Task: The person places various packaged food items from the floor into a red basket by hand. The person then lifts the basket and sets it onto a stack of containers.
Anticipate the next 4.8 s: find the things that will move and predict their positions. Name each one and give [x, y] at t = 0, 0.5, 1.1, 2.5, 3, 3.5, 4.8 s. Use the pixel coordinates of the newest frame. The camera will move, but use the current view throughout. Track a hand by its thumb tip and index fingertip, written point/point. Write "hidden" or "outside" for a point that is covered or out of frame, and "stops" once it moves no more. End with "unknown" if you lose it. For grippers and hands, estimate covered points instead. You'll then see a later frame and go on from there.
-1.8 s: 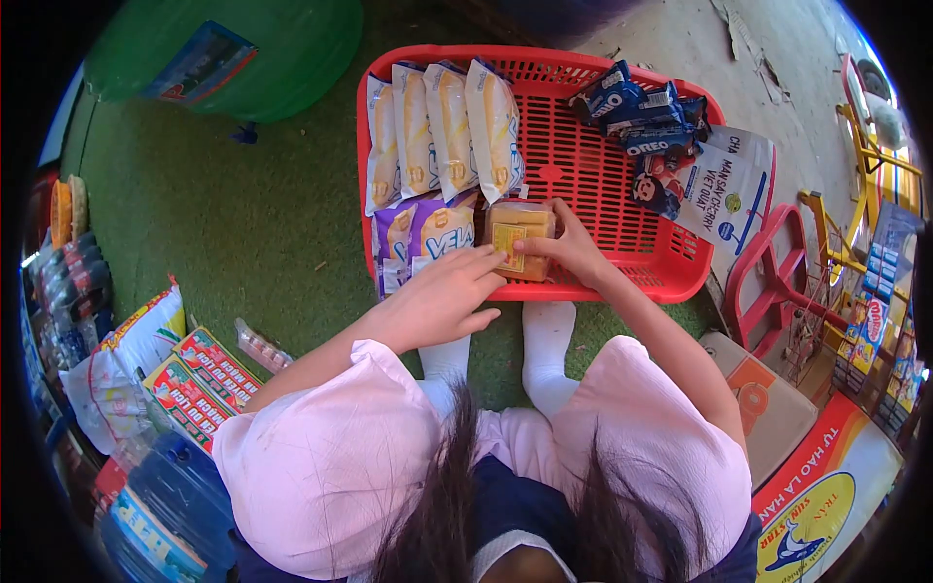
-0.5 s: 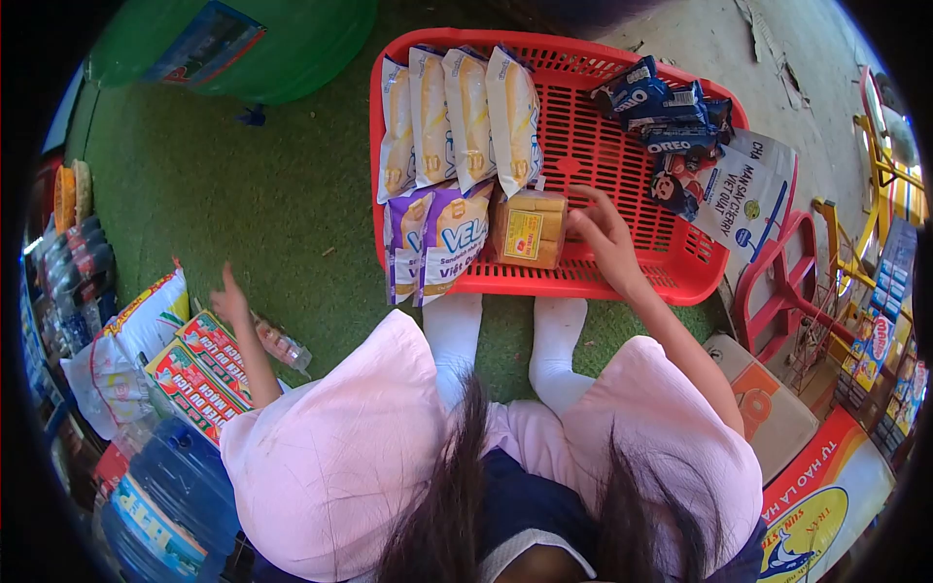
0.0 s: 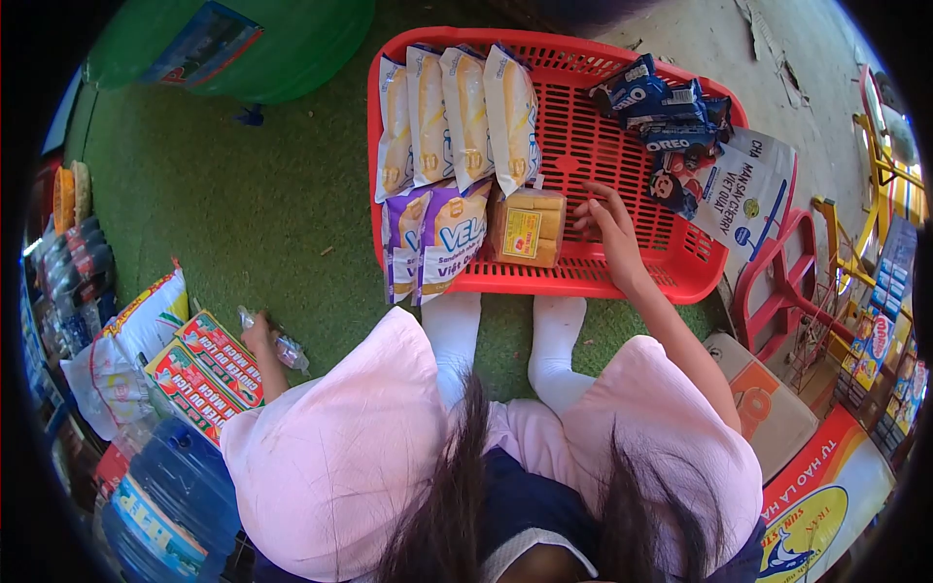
clear pack of red snacks: [277, 344] [278, 340] [281, 341] [302, 178] [518, 199] [534, 206] [603, 200]
left hand: [262, 309]/[256, 325] [263, 311]/[255, 328] [263, 310]/[254, 328] [215, 167]/[235, 137] [487, 135]/[482, 88] [494, 180]/[462, 91] [330, 146]/[308, 130]
right hand: [591, 203]/[584, 187] [589, 206]/[581, 190] [584, 210]/[576, 195] [605, 233]/[593, 189] [588, 283]/[579, 225] [598, 278]/[599, 227] [648, 253]/[650, 227]

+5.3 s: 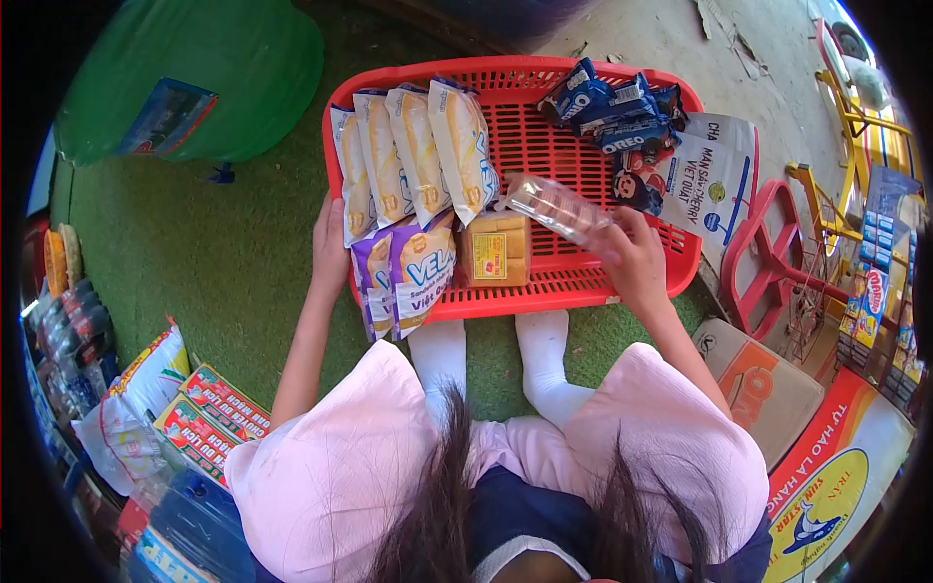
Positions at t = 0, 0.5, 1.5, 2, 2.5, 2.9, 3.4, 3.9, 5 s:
clear pack of red snacks: [563, 213] [559, 210] [558, 210] [558, 210] [559, 210] [558, 209] [611, 231] [582, 232] [591, 237]
right hand: [606, 249]/[608, 229] [588, 264]/[596, 237] [590, 255]/[589, 202] [590, 254]/[588, 201] [590, 253]/[589, 200] [591, 252]/[589, 200] [662, 251]/[644, 235] [603, 251]/[598, 211] [631, 233]/[632, 216]

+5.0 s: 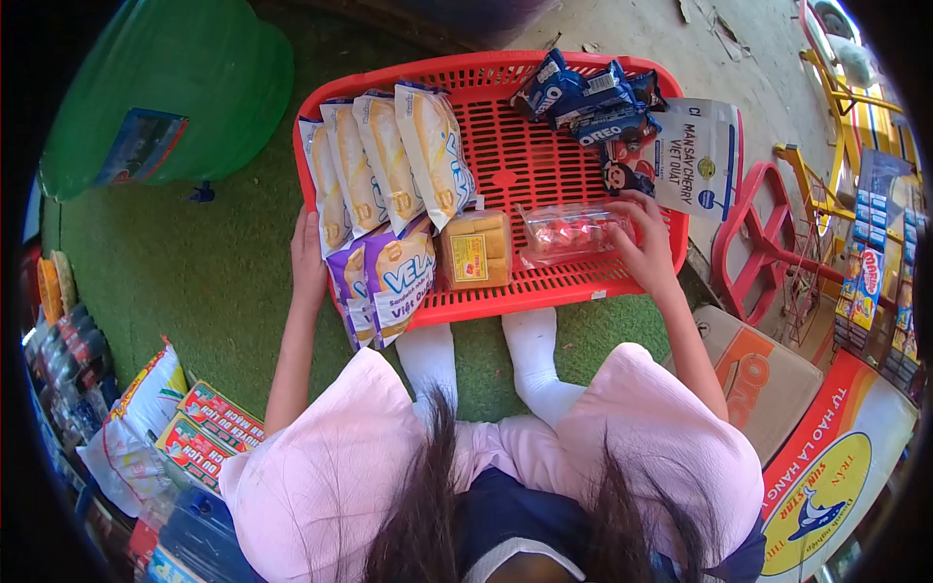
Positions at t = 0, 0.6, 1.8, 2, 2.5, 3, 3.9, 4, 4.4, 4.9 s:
left hand: [309, 213]/[320, 198] [309, 213]/[319, 199] [308, 214]/[319, 198] [307, 214]/[320, 200] [308, 215]/[319, 199] [306, 214]/[319, 199] [308, 214]/[333, 211] stops
right hand: [614, 226]/[613, 208] [620, 219]/[621, 207] [640, 190]/[632, 181] [641, 183]/[632, 176] [639, 186]/[636, 184] [633, 198]/[633, 204] [574, 238]/[576, 229] stops

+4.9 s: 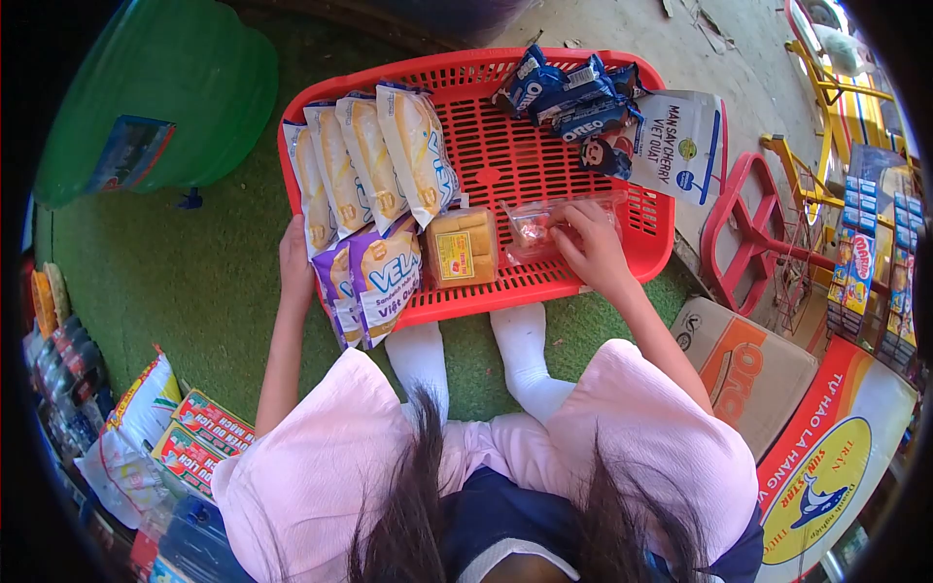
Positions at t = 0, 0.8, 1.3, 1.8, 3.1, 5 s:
clear pack of red snacks: [555, 227] [555, 228] [555, 227] [553, 229] [571, 244] hidden
right hand: [558, 234]/[560, 225] [557, 233]/[559, 224] [557, 232]/[559, 225] [557, 233]/[558, 225] [657, 238]/[659, 217] unknown

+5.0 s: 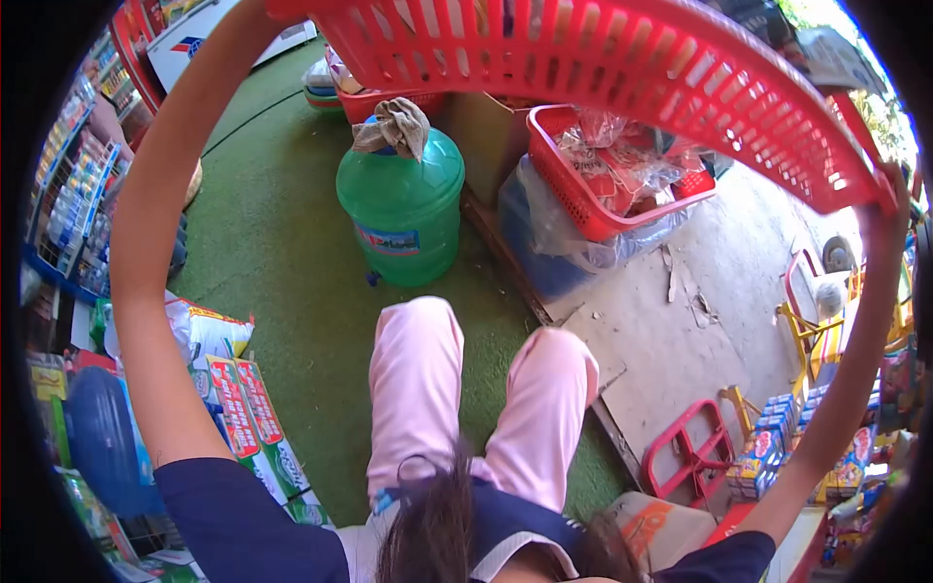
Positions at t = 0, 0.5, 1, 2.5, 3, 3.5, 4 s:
red plastic basket: [598, 66] outside outside [539, 74] [540, 87] [540, 96] [539, 100]
clear pack of red snacks: hidden hidden outside [579, 80] [583, 91] [580, 99] [580, 103]
clear box of yellow cakes: hidden hidden outside [547, 93] [551, 108] [550, 116] [550, 121]
right hand: [861, 176]/[867, 156] [817, 36]/[804, 0] outside [628, 96]/[632, 97] [627, 102]/[631, 98] [625, 108]/[629, 108] [625, 112]/[626, 112]

